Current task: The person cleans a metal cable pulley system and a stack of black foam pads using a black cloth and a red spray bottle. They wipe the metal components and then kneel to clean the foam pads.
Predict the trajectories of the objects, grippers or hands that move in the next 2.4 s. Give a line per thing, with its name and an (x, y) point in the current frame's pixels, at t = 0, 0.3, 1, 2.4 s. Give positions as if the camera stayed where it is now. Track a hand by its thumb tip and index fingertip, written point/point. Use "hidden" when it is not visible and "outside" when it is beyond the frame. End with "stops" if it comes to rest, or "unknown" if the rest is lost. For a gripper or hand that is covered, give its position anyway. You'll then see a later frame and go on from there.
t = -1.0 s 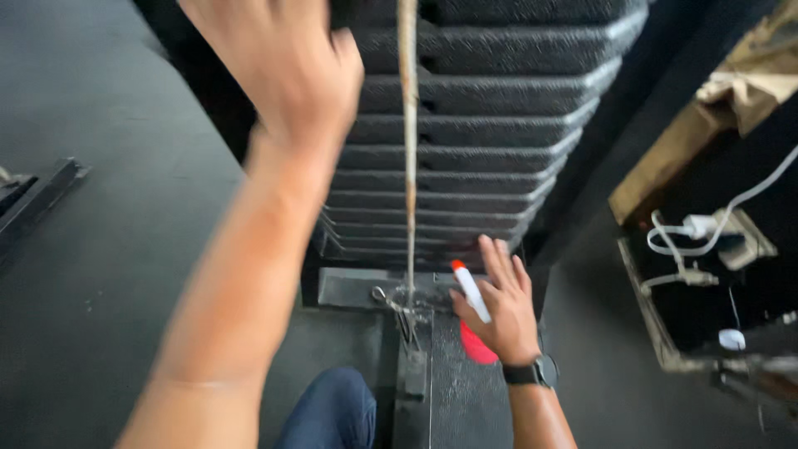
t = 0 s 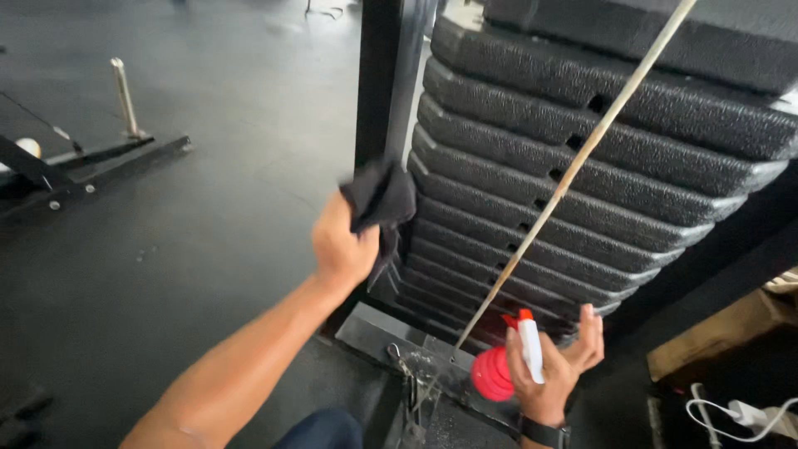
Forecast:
black cloth: (382, 205) (459, 62) (444, 107) (452, 81)
red spray bottle: (506, 362) (517, 367) (528, 376) (521, 375)
left hand: (372, 219)/(361, 187) (451, 94)/(435, 58) (439, 138)/(423, 99) (471, 100)/(433, 67)
right hand: (516, 331)/(525, 334) (521, 330)/(532, 339) (531, 339)/(540, 347) (534, 336)/(536, 344)

